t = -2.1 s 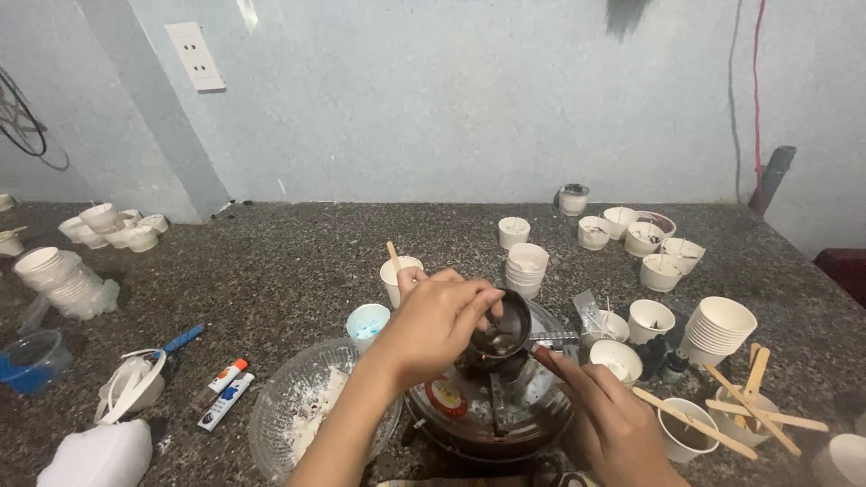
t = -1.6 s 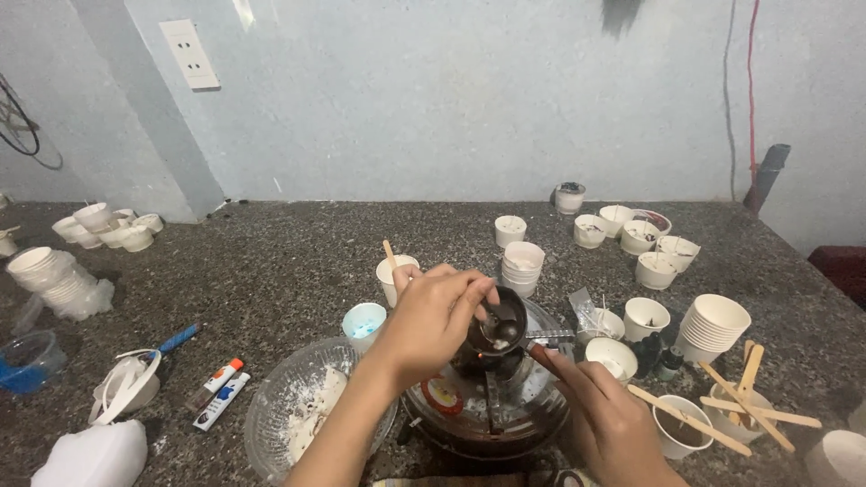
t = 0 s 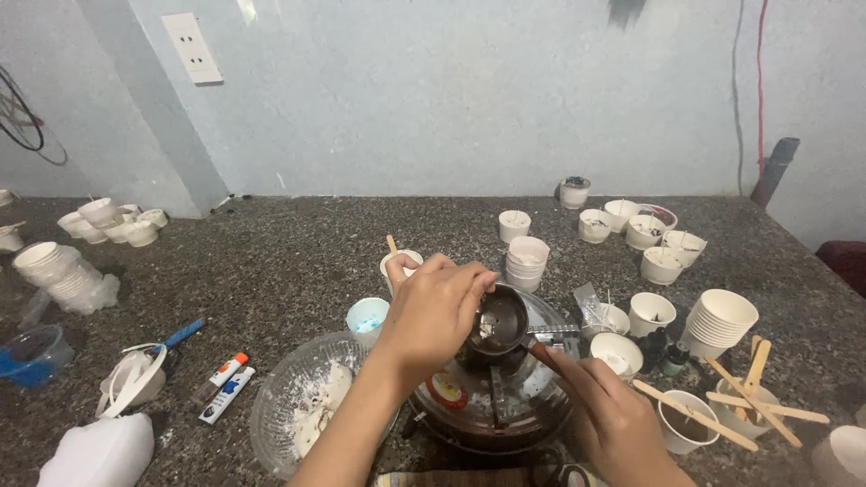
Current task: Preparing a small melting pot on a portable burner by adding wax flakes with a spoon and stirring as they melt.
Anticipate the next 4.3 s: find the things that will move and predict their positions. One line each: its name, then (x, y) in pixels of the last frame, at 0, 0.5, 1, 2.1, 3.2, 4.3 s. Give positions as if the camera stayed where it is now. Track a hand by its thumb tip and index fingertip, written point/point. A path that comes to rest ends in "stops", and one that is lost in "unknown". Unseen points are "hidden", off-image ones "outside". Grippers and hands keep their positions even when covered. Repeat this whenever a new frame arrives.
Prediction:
left hand: (488, 278)/(485, 299) (489, 283)/(491, 305) (500, 289)/(506, 314) (495, 293)/(499, 313) (493, 287)/(490, 308) (490, 288)/(492, 305)

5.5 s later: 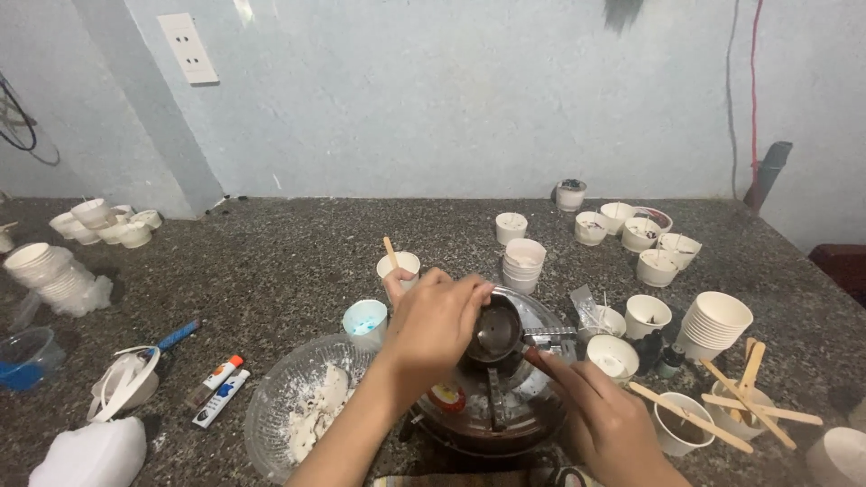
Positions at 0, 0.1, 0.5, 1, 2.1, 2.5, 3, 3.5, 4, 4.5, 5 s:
small metal melting pot with wooden handle: (492, 330) (494, 328) (494, 330) (493, 331) (493, 330) (493, 329) (496, 333) (499, 325) (511, 311) stops
small metal spoon: hidden (478, 321) (481, 328) (485, 328) (485, 334) (484, 332) (489, 331) (493, 330) (499, 324) stops
left hand: (485, 290)/(490, 309) (478, 287)/(485, 302) (486, 293)/(491, 318) (483, 294)/(483, 326) (489, 301)/(493, 321) (491, 301)/(493, 317) (501, 308)/(488, 343) (500, 307)/(490, 338) (498, 304)/(508, 318) (498, 304)/(500, 322) (491, 303)/(503, 319)
right hand: (569, 391)/(539, 353) (567, 391)/(541, 352) (564, 391)/(539, 354) (562, 389)/(537, 354) (564, 392)/(536, 351) (566, 389)/(537, 352) (566, 390)/(537, 353) (570, 387)/(543, 351) (575, 380)/(563, 342) stops

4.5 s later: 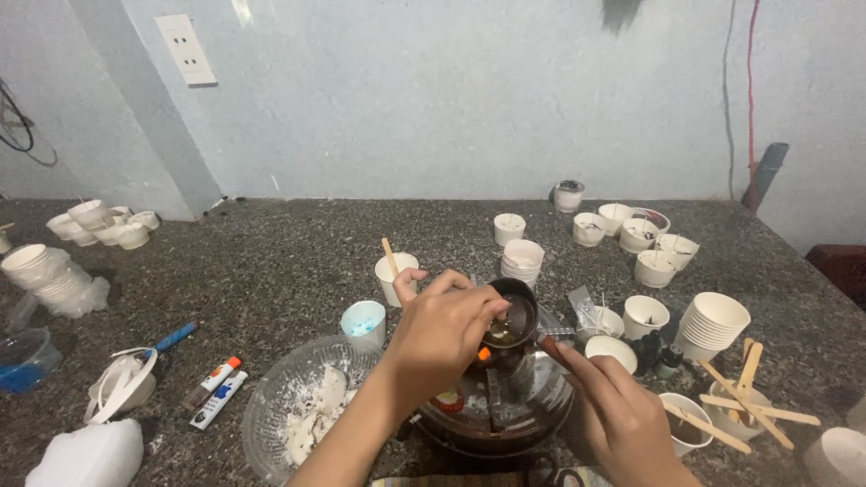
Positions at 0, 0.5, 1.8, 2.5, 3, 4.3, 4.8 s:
small metal melting pot with wooden handle: (510, 314) (511, 311) (492, 332) stops
small metal spoon: (498, 323) (498, 323) (479, 332) (490, 336) hidden hidden (483, 334)
left hand: (497, 305)/(499, 323) (490, 304)/(502, 319) (488, 302)/(485, 322) (494, 316)/(489, 349) (498, 319)/(498, 347) (497, 311)/(490, 339) (490, 304)/(477, 341)
right hand: (577, 382)/(563, 346) (578, 379)/(567, 344) (559, 391)/(536, 355) stops

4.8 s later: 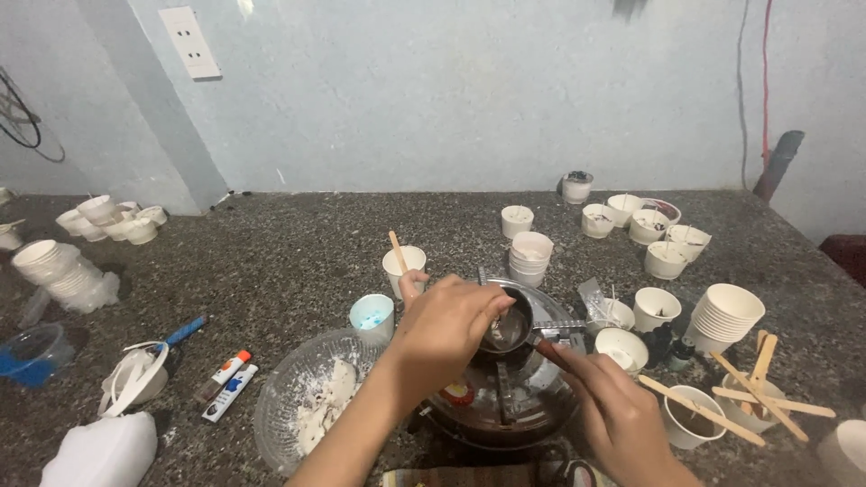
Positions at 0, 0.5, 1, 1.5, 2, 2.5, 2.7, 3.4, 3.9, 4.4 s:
small metal melting pot with wooden handle: (506, 322) (506, 319) (520, 340) (511, 326) (508, 321) (506, 322) (510, 322) (511, 323) (509, 323) (509, 316)
small metal spoon: (495, 327) (502, 316) (512, 319) (522, 322) (507, 320) (496, 307) (517, 321) (520, 314) (504, 317) (506, 301)
left hand: (503, 297)/(489, 334) (513, 271)/(516, 300) (549, 289)/(539, 287) (530, 285)/(530, 325) (522, 280)/(514, 321) (507, 267)/(496, 301) (525, 281)/(519, 322) (530, 285)/(530, 322) (521, 278)/(506, 316) (522, 276)/(517, 301)

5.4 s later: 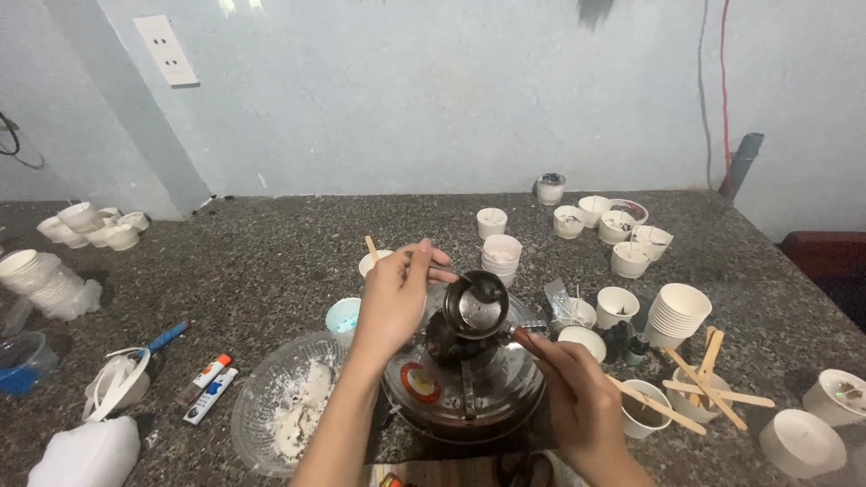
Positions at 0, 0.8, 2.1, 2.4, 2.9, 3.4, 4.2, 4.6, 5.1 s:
small metal melting pot with wooden handle: (476, 304) (467, 326) stops
small metal spoon: (463, 279) (464, 328) (460, 321) (457, 319) (463, 324) (459, 312) hidden hidden (457, 318)
left hand: (427, 242)/(449, 262) (472, 294)/(476, 319) (468, 287)/(464, 320) (463, 284)/(461, 310) (468, 289)/(467, 325) (462, 287)/(466, 307) (492, 295)/(464, 338) (486, 295)/(472, 341) (463, 274)/(452, 320)
right hand: (540, 364)/(533, 333) (525, 372)/(512, 343) stops

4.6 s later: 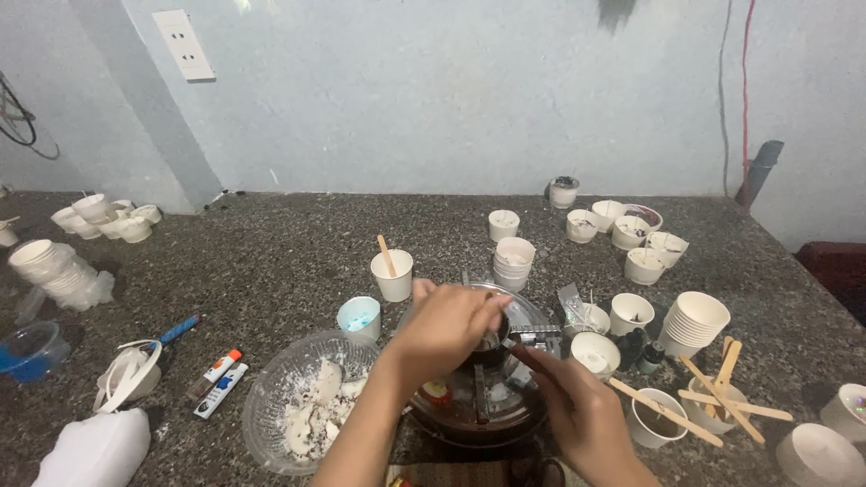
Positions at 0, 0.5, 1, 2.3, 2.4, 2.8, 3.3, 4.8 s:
small white wax flake: hidden hidden hidden (369, 372) (378, 342) (473, 293) hidden hidden
left hand: (502, 299)/(486, 345) (479, 277)/(466, 323) (372, 254)/(371, 239) (368, 387)/(369, 382) (380, 357)/(379, 347) (481, 304)/(476, 292) (444, 292)/(431, 290) (476, 269)/(471, 310)

